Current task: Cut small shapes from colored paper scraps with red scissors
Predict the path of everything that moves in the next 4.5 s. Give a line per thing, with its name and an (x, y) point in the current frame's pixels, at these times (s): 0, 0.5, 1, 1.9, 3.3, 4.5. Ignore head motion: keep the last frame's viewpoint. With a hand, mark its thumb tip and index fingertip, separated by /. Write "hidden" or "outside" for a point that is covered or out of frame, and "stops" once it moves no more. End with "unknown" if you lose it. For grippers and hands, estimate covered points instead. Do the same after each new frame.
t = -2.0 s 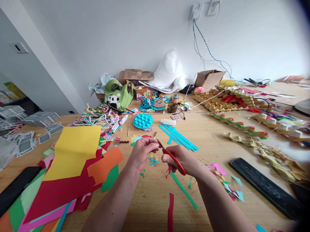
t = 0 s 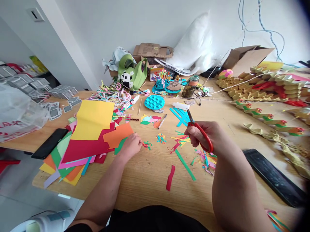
red scissors: (200, 130) (214, 131) (222, 129) (198, 123) (180, 134) (184, 131)
short red paper strip: (175, 147) (175, 147) (176, 140) (187, 110) (167, 104) (169, 111)
left hand: (140, 144)/(142, 147) (177, 153)/(174, 151) (170, 145)/(169, 147) (183, 124)/(181, 127) (168, 110)/(166, 112) (174, 116)/(174, 119)
right hand: (184, 128)/(192, 142) (198, 126)/(201, 141) (204, 122)/(207, 138) (183, 120)/(184, 121) (168, 131)/(179, 140) (172, 128)/(176, 136)

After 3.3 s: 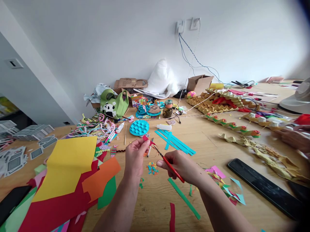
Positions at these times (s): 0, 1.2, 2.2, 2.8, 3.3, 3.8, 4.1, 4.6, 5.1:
short red paper strip: (146, 139) (150, 144) (152, 144) stops
left hand: (150, 140)/(149, 142) (157, 146)/(158, 147) (159, 146)/(160, 148) stops

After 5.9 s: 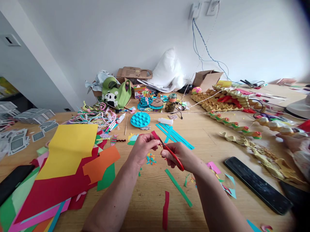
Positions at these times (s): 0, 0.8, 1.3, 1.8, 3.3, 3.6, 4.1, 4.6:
short red paper strip: (155, 135) (158, 134) (159, 134) (160, 134) (162, 137) (163, 138) (163, 138) (164, 141)

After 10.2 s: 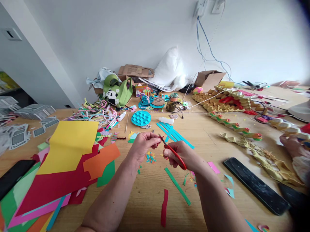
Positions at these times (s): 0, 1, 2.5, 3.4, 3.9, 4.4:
red scissors: (172, 152) (173, 153) (180, 146) (187, 138) (193, 138) (194, 139)
short red paper strip: (160, 138) (159, 139) (158, 138) (170, 143) (173, 143) (173, 145)
small red paper cutout: hidden hidden hidden (155, 136) (134, 167) (134, 168)
left hand: (161, 139)/(160, 140) (160, 140)/(160, 140) (158, 137)/(157, 137) (155, 138)/(154, 138) (131, 166)/(132, 169) (127, 162)/(126, 167)
right hand: (159, 153)/(168, 159) (159, 154)/(168, 159) (163, 147)/(170, 149) (172, 137)/(176, 136) (177, 136)/(180, 135) (177, 138)/(180, 136)

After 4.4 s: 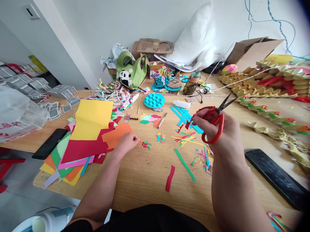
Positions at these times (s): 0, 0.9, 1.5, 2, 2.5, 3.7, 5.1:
red scissors: (215, 120) (207, 123) (204, 125) (194, 130) (196, 130) (182, 137) (187, 126)
short red paper strip: (187, 124) (184, 129) (183, 131) (177, 135) (178, 136) (180, 151) (180, 151)
small red paper cutout: (143, 144) (143, 144) (143, 144) (143, 144) hidden (148, 133) (170, 126)
left hand: (139, 139)/(137, 144) (139, 144)/(141, 147) (141, 145)/(142, 146) (141, 143)/(140, 146) (141, 144)/(141, 147) (148, 134)/(148, 134) (171, 127)/(168, 128)
right hand: (193, 118)/(197, 116) (186, 122)/(191, 121) (185, 125)/(190, 123) (177, 132)/(181, 130) (178, 132)/(182, 130) (174, 139)/(179, 138) (170, 125)/(175, 125)

